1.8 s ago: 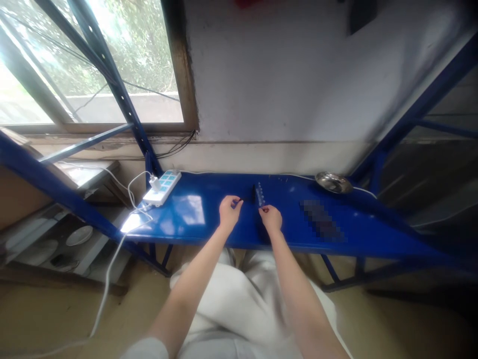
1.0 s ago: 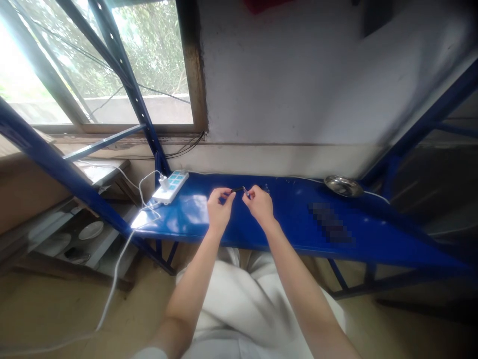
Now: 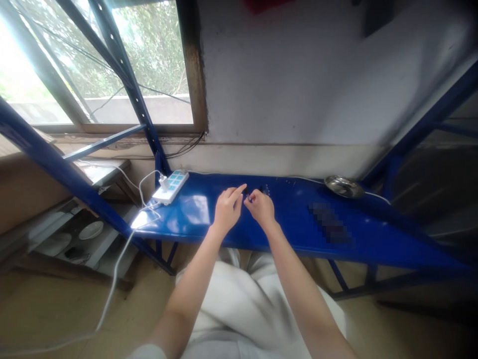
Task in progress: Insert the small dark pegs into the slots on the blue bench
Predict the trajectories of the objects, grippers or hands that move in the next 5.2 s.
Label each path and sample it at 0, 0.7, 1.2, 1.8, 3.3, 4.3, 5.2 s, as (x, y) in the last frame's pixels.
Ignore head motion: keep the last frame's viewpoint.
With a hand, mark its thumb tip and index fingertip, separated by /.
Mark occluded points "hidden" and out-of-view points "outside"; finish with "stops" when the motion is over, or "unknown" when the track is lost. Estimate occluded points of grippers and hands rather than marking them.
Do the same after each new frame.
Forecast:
small dark peg cap: (243, 192) (245, 196) (226, 188) (222, 189) stops
small translucent peg: (246, 196) (247, 198) (226, 192) (222, 193) stops
small dark peg cap: hidden hidden hidden hidden hidden (260, 201) (250, 204)
left hand: (240, 196)/(246, 185) (246, 197)/(247, 196) (225, 186)/(227, 185) (222, 189)/(222, 188) (224, 196)/(222, 194) (254, 208)/(264, 196) (249, 204)/(252, 206)
right hand: (248, 199)/(251, 202) (248, 199)/(250, 203) (252, 202)/(250, 203) (250, 207)/(248, 208) (253, 208)/(251, 209) (275, 204)/(273, 203) (266, 208)/(269, 204)

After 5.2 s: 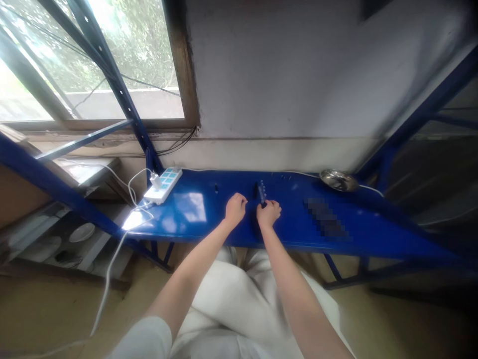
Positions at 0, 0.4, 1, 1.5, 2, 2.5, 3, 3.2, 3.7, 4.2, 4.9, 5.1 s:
small dark peg cap: (245, 201) (235, 204) (236, 205) (237, 204) (241, 203) (244, 202) (244, 203) (244, 201) (248, 197) (226, 184) (220, 186) (220, 186)
small translucent peg: (264, 203) (263, 203) (249, 198) (244, 200) (244, 204) (246, 203) (246, 202) (247, 201) (248, 201) (226, 190) (220, 191) (220, 191)
left hand: (244, 201)/(246, 203) (233, 204)/(235, 205) (235, 206)/(237, 206) (235, 205)/(237, 206) (240, 207)/(241, 195) (240, 209)/(247, 199) (240, 207)/(248, 201) (244, 200)/(248, 200) (244, 197)/(243, 202) (223, 182)/(224, 183) (218, 183)/(221, 184) (218, 185)/(220, 185)
right hand: (261, 205)/(264, 201) (261, 203)/(263, 202) (251, 200)/(251, 203) (246, 202)/(246, 204) stops

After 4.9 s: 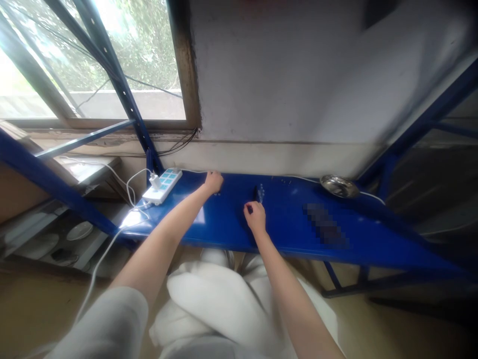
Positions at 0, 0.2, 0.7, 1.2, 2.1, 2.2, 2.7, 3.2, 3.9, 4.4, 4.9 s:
small dark peg cap: hidden hidden hidden hidden (254, 197) (253, 197) (241, 202) (230, 203) (229, 202) (225, 201) (231, 199)
small translucent peg: hidden hidden hidden hidden (263, 201) (263, 201) (263, 201) (261, 200) (240, 198) (237, 199) (237, 201)
left hand: (217, 186)/(220, 187) (218, 187)/(220, 187) (218, 187)/(220, 186) (221, 186)/(222, 183) (249, 201)/(256, 198) (251, 200)/(256, 198) (243, 202)/(244, 201) (232, 202)/(232, 201) (229, 202)/(230, 199) (225, 201)/(227, 197) (229, 204)/(231, 191)
right hand: (247, 207)/(245, 208) (247, 207)/(245, 208) (247, 206)/(245, 208) (250, 205)/(248, 206) (256, 209)/(257, 203) (256, 209)/(257, 203) (254, 206)/(257, 202) (253, 206)/(259, 200) (243, 207)/(239, 205) (241, 209)/(235, 209) (240, 209)/(235, 207)

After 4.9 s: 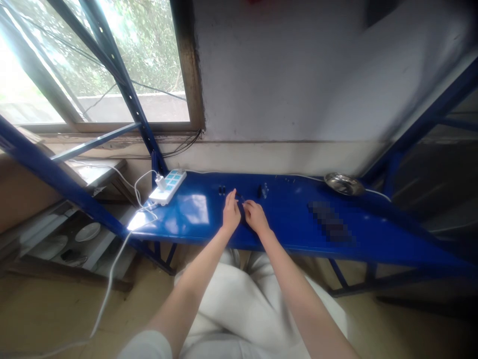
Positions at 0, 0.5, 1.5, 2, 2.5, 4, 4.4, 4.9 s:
small dark peg cap: (237, 198) (241, 200) (243, 183) (230, 188) (229, 187) hidden (228, 188) (228, 188)
small translucent peg: (243, 200) (244, 200) (244, 188) (230, 192) (228, 192) hidden (228, 193) (228, 193)
left hand: (235, 203)/(236, 191) (239, 203)/(242, 198) (242, 180)/(242, 180) (231, 187)/(230, 187) (229, 187)/(230, 186) (240, 182)/(241, 180) (251, 200)/(264, 191) (251, 197)/(255, 198)
right hand: (246, 208)/(240, 206) (248, 206)/(242, 203) (249, 207)/(245, 201) (251, 206)/(246, 201) (251, 206)/(246, 201) (257, 205)/(253, 202) (266, 206)/(261, 203) (264, 207)/(262, 201)

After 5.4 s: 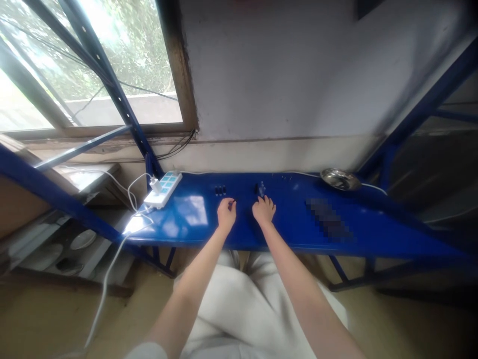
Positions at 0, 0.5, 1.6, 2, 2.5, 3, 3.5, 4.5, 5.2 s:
small dark peg cap: (232, 203) (231, 204) (228, 202) (227, 202) (233, 200) (239, 199) (247, 199) (228, 187) (229, 187)
small translucent peg: (263, 194) (263, 195) (241, 197) (239, 199) (242, 200) (242, 200) (248, 202) (228, 193) (229, 193)
left hand: (234, 203)/(235, 201) (233, 203)/(234, 202) (229, 202)/(229, 200) (229, 202)/(228, 194) (232, 203)/(236, 197) (238, 199)/(241, 197) (248, 201)/(248, 203) (229, 186)/(229, 188) (229, 187)/(230, 187)
right hand: (258, 202)/(256, 197) (257, 201)/(257, 195) (248, 202)/(244, 203) (247, 203)/(244, 204) (246, 203)/(242, 201) (244, 204)/(241, 198) (244, 204)/(244, 198) (248, 201)/(247, 196) (249, 201)/(248, 196)

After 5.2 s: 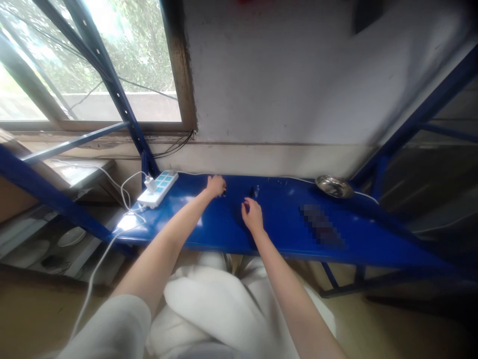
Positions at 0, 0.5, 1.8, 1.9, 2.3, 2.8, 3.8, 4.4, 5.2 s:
small dark peg cap: (252, 193) (252, 193) (230, 203) (229, 204) (229, 204) (227, 204) (233, 203) (239, 195) (232, 193)
small translucent peg: (257, 191) (257, 191) (257, 191) (257, 191) (256, 194) (239, 199) (237, 203) (239, 197) (230, 197)
left hand: (225, 189)/(225, 189) (239, 186)/(243, 180) (232, 205)/(231, 203) (231, 205)/(230, 204) (230, 205)/(230, 204) (227, 204)/(227, 202) (229, 204)/(230, 200) (223, 203)/(223, 199) (223, 204)/(223, 202)
right hand: (243, 204)/(243, 199) (249, 203)/(249, 199) (248, 202)/(252, 198) (248, 200)/(252, 196) (248, 199)/(251, 195) (245, 203)/(241, 202) (239, 206)/(235, 201) (238, 198)/(239, 197) (231, 198)/(232, 196)

